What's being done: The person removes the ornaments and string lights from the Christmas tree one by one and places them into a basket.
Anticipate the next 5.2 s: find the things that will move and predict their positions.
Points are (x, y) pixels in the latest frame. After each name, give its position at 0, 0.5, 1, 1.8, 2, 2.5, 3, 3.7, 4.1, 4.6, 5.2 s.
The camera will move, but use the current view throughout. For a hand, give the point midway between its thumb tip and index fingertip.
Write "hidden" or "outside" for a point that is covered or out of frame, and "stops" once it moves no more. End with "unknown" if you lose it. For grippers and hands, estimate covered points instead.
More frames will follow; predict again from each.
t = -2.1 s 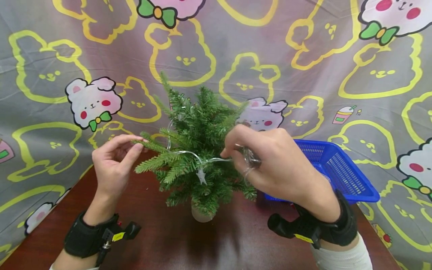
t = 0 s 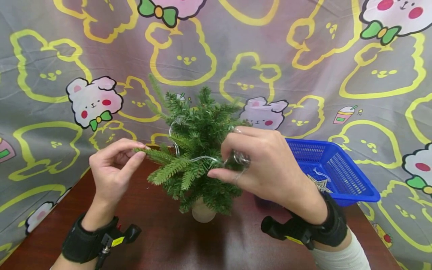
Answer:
clear star string lights with battery box: (221, 160) (224, 158) (227, 158) (226, 159) (226, 159) (234, 162) (240, 164) (237, 162) stops
left hand: (142, 149) (143, 151) (144, 153) (145, 157) (145, 158) (146, 160) (144, 158) (128, 149) (126, 141) (127, 118) (141, 110)
right hand: (218, 169) (220, 159) (216, 156) (218, 148) (218, 148) unknown

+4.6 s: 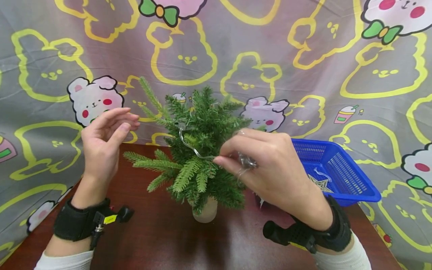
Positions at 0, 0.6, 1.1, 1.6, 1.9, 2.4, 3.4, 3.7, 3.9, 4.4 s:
clear star string lights with battery box: (240, 160) (240, 159) (242, 158) (243, 158) (241, 156) (229, 151) (204, 141) (202, 140) (201, 139) (194, 136)
left hand: (129, 117) (143, 110) (146, 116) (145, 119) (143, 122) (143, 127) (144, 131) stops

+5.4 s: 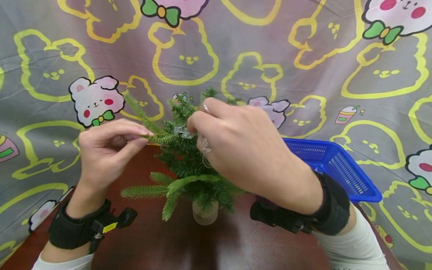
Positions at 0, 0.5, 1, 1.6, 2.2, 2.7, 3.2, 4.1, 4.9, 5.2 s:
clear star string lights with battery box: (189, 135) (185, 132) (182, 132) (180, 132) (177, 130) hidden hidden (204, 104) (275, 116) (289, 127)
right hand: (200, 127) (194, 131) (195, 128) (195, 140) (194, 133) unknown

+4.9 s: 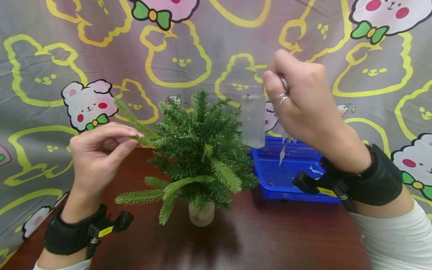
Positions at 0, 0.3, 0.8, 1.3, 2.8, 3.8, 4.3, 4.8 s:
clear star string lights with battery box: (263, 116) (278, 126) (294, 134) (299, 142) (288, 162) (277, 173) stops
right hand: (273, 78) (286, 93) (300, 106) (302, 120) (291, 152) (271, 160) (267, 168) (265, 169)

